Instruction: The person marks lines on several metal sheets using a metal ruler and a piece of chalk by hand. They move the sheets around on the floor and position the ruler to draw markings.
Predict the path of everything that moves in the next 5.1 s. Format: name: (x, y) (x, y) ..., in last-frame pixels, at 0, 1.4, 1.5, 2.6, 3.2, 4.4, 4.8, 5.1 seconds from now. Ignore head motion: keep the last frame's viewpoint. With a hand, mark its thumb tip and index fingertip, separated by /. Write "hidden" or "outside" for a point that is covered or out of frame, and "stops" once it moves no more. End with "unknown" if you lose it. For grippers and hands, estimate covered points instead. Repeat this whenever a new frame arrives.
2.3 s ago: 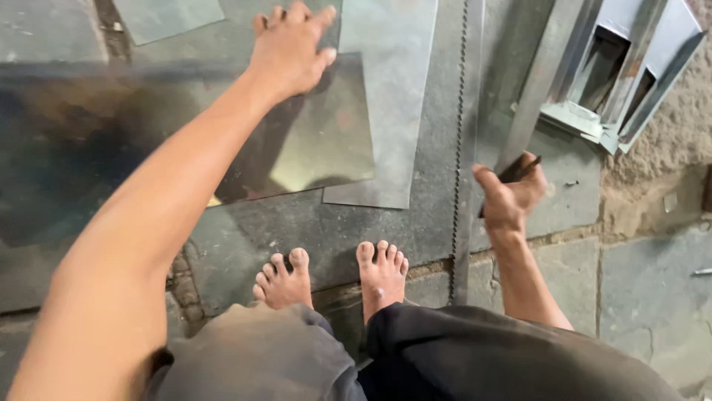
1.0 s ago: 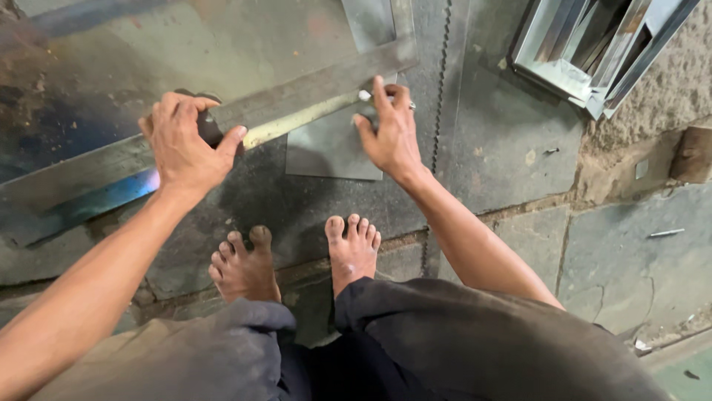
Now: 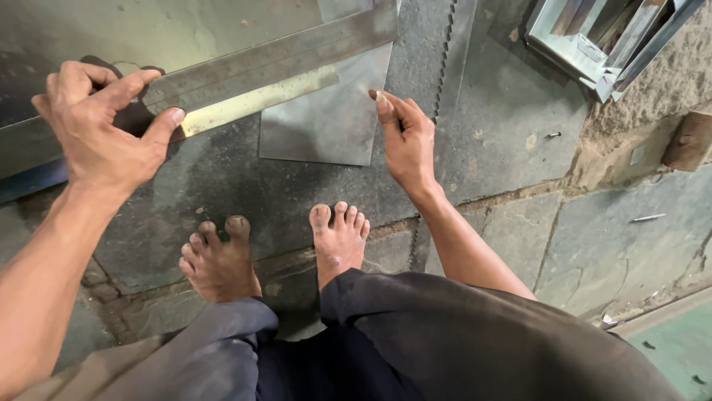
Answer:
steel L-square ruler: (184, 94) (178, 45) (175, 41) (148, 60) (129, 59) outside outside outside
small white chalk piece: (379, 97) (317, 24) (317, 25) (281, 49) hidden (158, 32) (87, 65) (40, 87)
left hand: (168, 127)/(152, 94) (153, 85)/(147, 44) (152, 85)/(146, 43) (138, 98)/(124, 57) (127, 95)/(113, 51) outside outside outside
right hand: (379, 100)/(377, 88) (320, 32)/(321, 18) (322, 27)/(329, 24) (287, 61)/(285, 43) (287, 69)/(290, 67) (161, 84)/(161, 23) (159, 212)/(117, 176) (14, 257)/(12, 233)

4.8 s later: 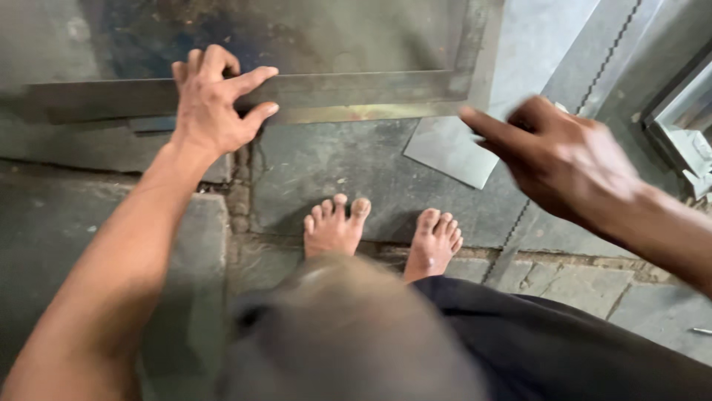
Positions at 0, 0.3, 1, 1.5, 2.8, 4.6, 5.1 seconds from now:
steel L-square ruler: (261, 92) (245, 77) (233, 60) (228, 58) (311, 81) (334, 58) (208, 41)
small white chalk piece: (413, 56) (384, 61) (304, 75) (292, 74) (416, 52) (467, 26) (360, 45)
left hand: (271, 111)/(271, 80) (260, 95)/(258, 58) (248, 79)/(244, 45) (243, 74)/(240, 37) (285, 106)/(289, 79) (239, 23)/(225, 33) unknown
right hand: (487, 150)/(466, 122) (387, 150)/(385, 137) (306, 85)/(306, 73) (292, 82)/(293, 73) (387, 89)/(423, 44) (431, 74)/(473, 30) (335, 80)/(369, 40)

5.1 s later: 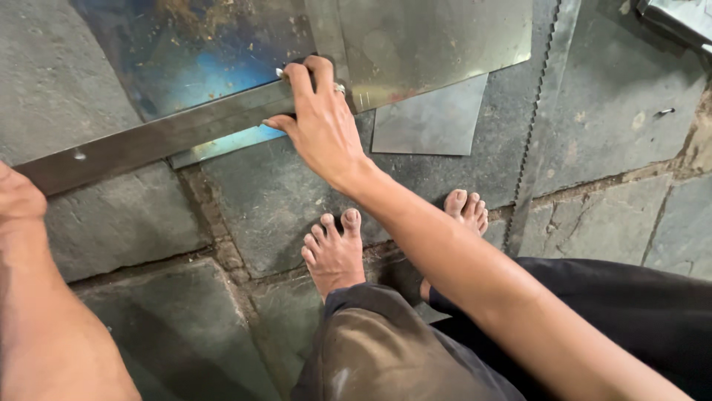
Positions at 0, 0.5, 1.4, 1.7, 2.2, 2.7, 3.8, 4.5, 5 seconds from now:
steel L-square ruler: (117, 147) (110, 138) (92, 153) (166, 133) (160, 116) (275, 46) (306, 27) (310, 12) (301, 4)
small white chalk piece: (280, 74) (281, 67) (263, 65) outside hidden hidden hidden (392, 35) (392, 29)
right hand: (270, 119)/(287, 64) (270, 112)/(289, 60) (263, 119)/(277, 65) (312, 4)/outside (342, 64)/outside outside unknown

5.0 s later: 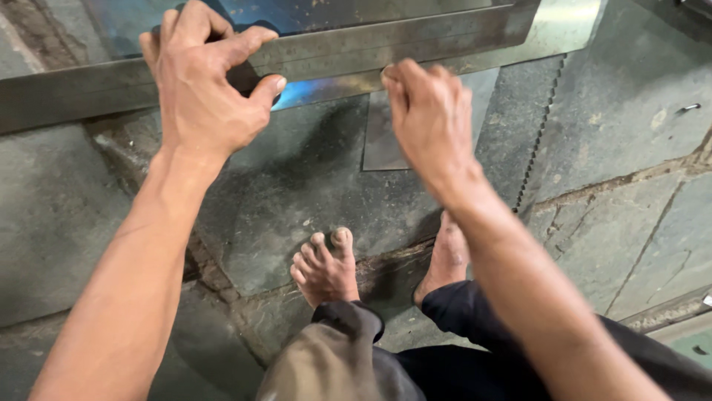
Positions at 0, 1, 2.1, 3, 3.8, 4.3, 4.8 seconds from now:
steel L-square ruler: (278, 58) (282, 65) (253, 86) (60, 125) (45, 130) outside (11, 125)
small white chalk piece: (386, 71) hidden hidden (251, 58) (247, 60) (232, 66) (112, 172)
left hand: (276, 90)/(269, 49) (275, 99)/(268, 53) (258, 105)/(241, 64) outside outside (54, 133)/(88, 84) (62, 86)/(60, 85)
right hand: (385, 74)/(391, 71) (360, 154)/(362, 141) (374, 126)/(384, 87) (235, 111)/(259, 49) (228, 109)/(250, 50) (215, 121)/(229, 68) (127, 180)/(112, 154)

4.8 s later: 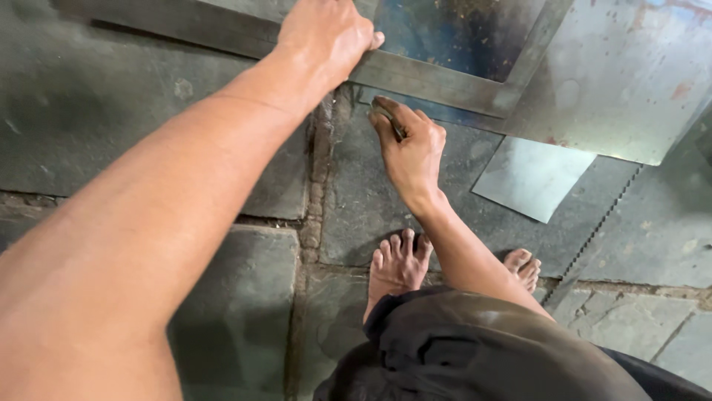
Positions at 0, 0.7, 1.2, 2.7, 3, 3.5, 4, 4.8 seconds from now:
steel L-square ruler: (311, 53) (312, 47) (308, 46) (508, 134) (550, 90) (570, 74) (581, 70) (580, 72)
heat-tinted metal sheet: (534, 56) (534, 56) (534, 56) (485, 146) (511, 157) (547, 127) stops
small white chalk piece: (375, 107) (368, 96) (362, 89) hidden (597, 194) (654, 177) (669, 105) (626, 160)
left hand: (366, 44)/(355, 43) (352, 37)/(356, 37) (362, 38)/(355, 39) (488, 167)/(480, 134) (573, 112)/(574, 84) (564, 98)/(591, 66) (565, 93)/(596, 61) (583, 93)/(612, 61)
right hand: (381, 116)/(385, 96) (374, 89)/(373, 81) (369, 101)/(368, 90) (548, 215)/(628, 143) (587, 210)/(615, 179) (653, 187)/(660, 164) (666, 114)/(678, 103) (606, 225)/(594, 218)

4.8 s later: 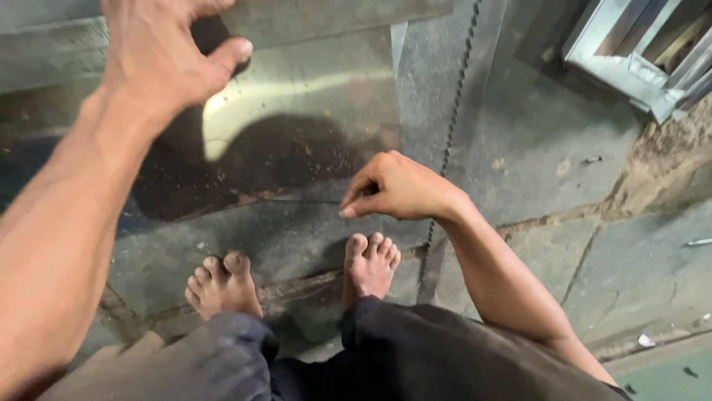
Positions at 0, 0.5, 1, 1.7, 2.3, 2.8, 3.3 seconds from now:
steel L-square ruler: (206, 31) (212, 25) (219, 21) (214, 16) (184, 38) (102, 49) (98, 48)
small white chalk piece: (357, 120) (339, 172) (357, 28) (355, 31) (304, 13) outside (241, 5)
left hand: (243, 55)/(242, 0) (237, 53)/outside (238, 49)/outside (237, 43)/outside (235, 51)/outside (106, 93)/(86, 44) (103, 96)/(82, 34)
right hand: (350, 211)/(348, 199) (346, 171)/(343, 159) (357, 32)/(359, 9) (357, 38)/(359, 18) (330, 168)/(332, 156) (209, 32)/outside (216, 32)/outside

